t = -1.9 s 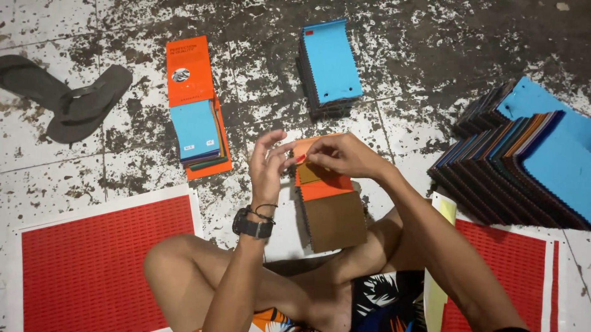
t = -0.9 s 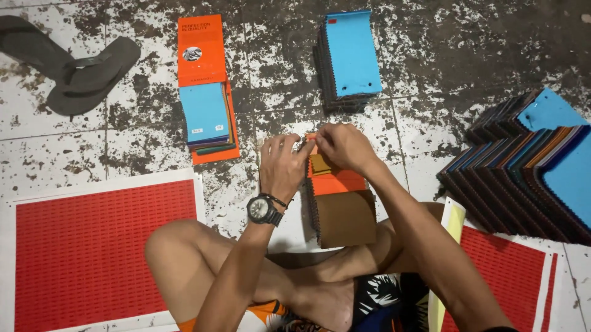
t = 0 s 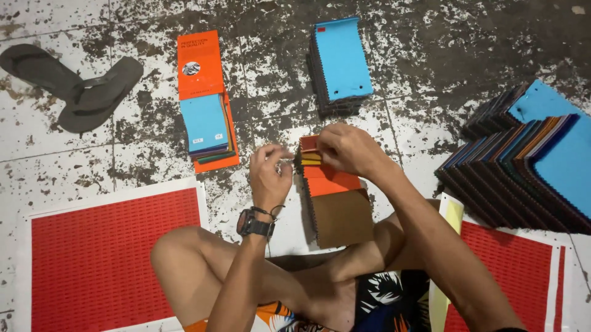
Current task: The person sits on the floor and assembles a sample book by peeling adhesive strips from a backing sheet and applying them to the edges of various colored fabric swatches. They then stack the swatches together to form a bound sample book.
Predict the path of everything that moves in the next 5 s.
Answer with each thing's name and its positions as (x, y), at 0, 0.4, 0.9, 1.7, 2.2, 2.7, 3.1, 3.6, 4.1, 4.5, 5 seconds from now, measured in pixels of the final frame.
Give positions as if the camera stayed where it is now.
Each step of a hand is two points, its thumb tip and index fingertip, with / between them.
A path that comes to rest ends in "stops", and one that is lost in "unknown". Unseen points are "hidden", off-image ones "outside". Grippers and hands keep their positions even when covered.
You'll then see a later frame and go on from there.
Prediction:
small red sticker: hidden hidden (310, 157) (314, 146) (308, 141) hidden hidden hidden hidden hidden hidden
left hand: (281, 164)/(290, 158) (284, 177)/(297, 171) (293, 149)/(293, 135) (297, 156)/(297, 148) (298, 159)/(305, 149) (298, 160)/(306, 147) (292, 158)/(303, 143) (292, 164)/(307, 153) (289, 164)/(307, 153) (293, 161)/(308, 154) (344, 182)/(320, 159)
right hand: (323, 152)/(323, 151) (330, 172)/(328, 170) (319, 157)/(316, 154) (319, 147)/(319, 148) (315, 149)/(318, 149) (324, 143)/(326, 135) (329, 156)/(329, 155) (332, 176)/(309, 154) (336, 163)/(327, 157) (349, 238)/(346, 238) (366, 186)/(372, 177)

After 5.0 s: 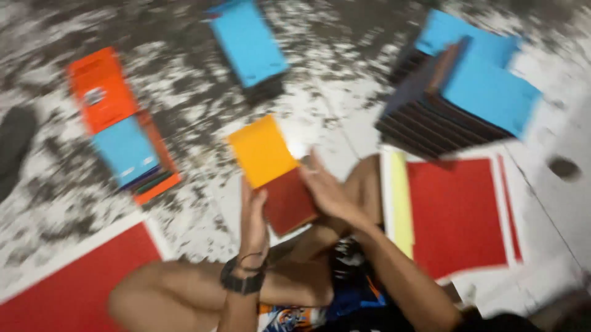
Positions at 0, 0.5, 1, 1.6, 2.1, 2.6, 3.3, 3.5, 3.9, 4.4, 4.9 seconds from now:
red sticker sheet with exposed yellow backing: (445, 214) (444, 215) (428, 214) (427, 211) (421, 210) (422, 209) stops
left hand: (273, 171)/(249, 154) (333, 205)/(332, 196) (396, 260)/(406, 211) (385, 284)/(398, 224) (380, 260)/(394, 218) (368, 260)/(388, 227) (393, 249)/(398, 242) (390, 237)/(389, 231) (392, 247)/(387, 212) (392, 247)/(386, 203) (389, 243)/(381, 204)
right hand: (302, 165)/(310, 152) (405, 210)/(404, 194) (417, 239)/(408, 221) (401, 249)/(408, 229) (386, 232)/(400, 226) (388, 233)/(394, 230) (399, 250)/(390, 234) (405, 245)/(405, 235) (385, 237)/(395, 235) (395, 246)/(395, 228) (399, 247)/(403, 238)

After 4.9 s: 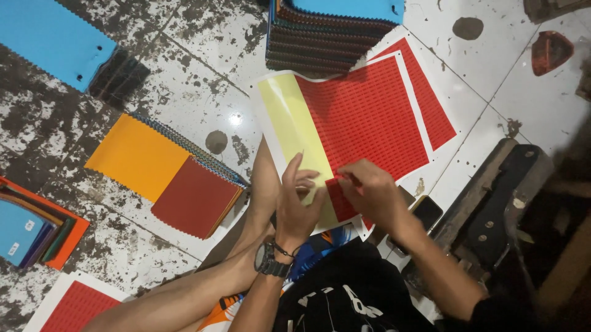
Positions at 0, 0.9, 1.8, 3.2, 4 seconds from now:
left hand: (323, 189)/(300, 155) (320, 192)/(294, 156) (329, 200)/(320, 169) (320, 191)/(293, 161) (329, 199)/(309, 158)
right hand: (339, 184)/(339, 174) (329, 192)/(328, 186) (327, 193)/(336, 181) (328, 191)/(316, 178) (334, 192)/(338, 190)

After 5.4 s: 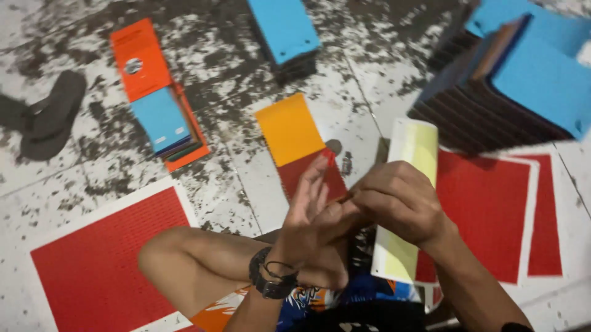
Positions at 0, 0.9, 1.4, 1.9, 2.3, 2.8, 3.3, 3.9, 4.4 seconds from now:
left hand: (340, 212)/(328, 163) (255, 134)/(253, 125) (256, 138)/(262, 127) (260, 136)/(264, 123) (250, 135)/(257, 117) (245, 128)/(239, 105) (247, 137)/(257, 125) (250, 132)/(265, 122) (251, 131)/(263, 121)
right hand: (355, 205)/(356, 195) (274, 119)/(274, 121) (275, 119)/(277, 122) (286, 116)/(284, 107) (283, 113)/(281, 106) (272, 126)/(270, 124) (273, 122)/(275, 126) (275, 120)/(280, 124) (279, 116)/(278, 108)

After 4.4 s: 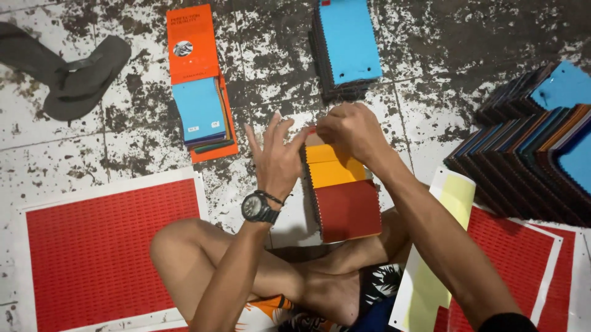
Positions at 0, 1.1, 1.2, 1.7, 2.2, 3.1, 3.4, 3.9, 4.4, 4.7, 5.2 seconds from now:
small red sticker: hidden hidden hidden hidden hidden (310, 146) (313, 138) (310, 128) (311, 128) (311, 128) hidden
left hand: (291, 141)/(305, 134) (281, 141)/(285, 121) (282, 145)/(294, 134) (287, 145)/(306, 136) (287, 144)/(305, 133) (290, 138)/(289, 113) (284, 143)/(289, 124) (287, 148)/(305, 135) (298, 146)/(311, 133) (281, 148)/(288, 124) (313, 137)/(303, 106)
right hand: (319, 131)/(321, 123) (320, 135)/(320, 143) (319, 136)/(319, 143) (315, 141)/(319, 144) (320, 128)/(320, 122) (320, 150)/(319, 148) (321, 134)/(320, 135) (317, 134)/(321, 137) (324, 128)/(322, 120) (325, 127)/(327, 127) (319, 145)/(312, 140)

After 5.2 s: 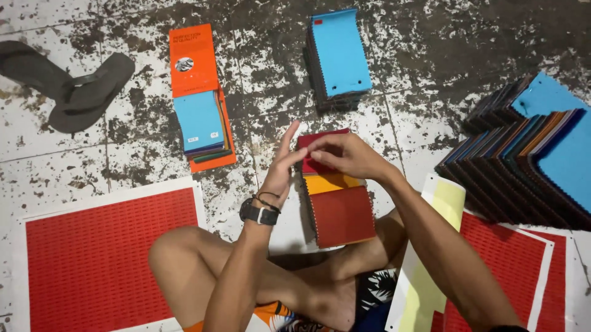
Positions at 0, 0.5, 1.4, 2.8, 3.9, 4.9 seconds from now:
multicolored fabric swatch book: (336, 189) (336, 189) (336, 189) (335, 192) (332, 192) (361, 193)
small red sticker: (308, 154) (310, 155) (307, 141) hidden hidden hidden
left hand: (308, 148)/(298, 119) (291, 140)/(291, 129) (296, 160)/(305, 148) (285, 162)/(306, 154) (302, 171)/(301, 143) (419, 288)/(443, 293)
right hand: (313, 155)/(307, 150) (316, 156)/(312, 155) (312, 149)/(311, 148) (327, 173)/(322, 158) (343, 249)/(339, 234) (465, 294)/(461, 284)

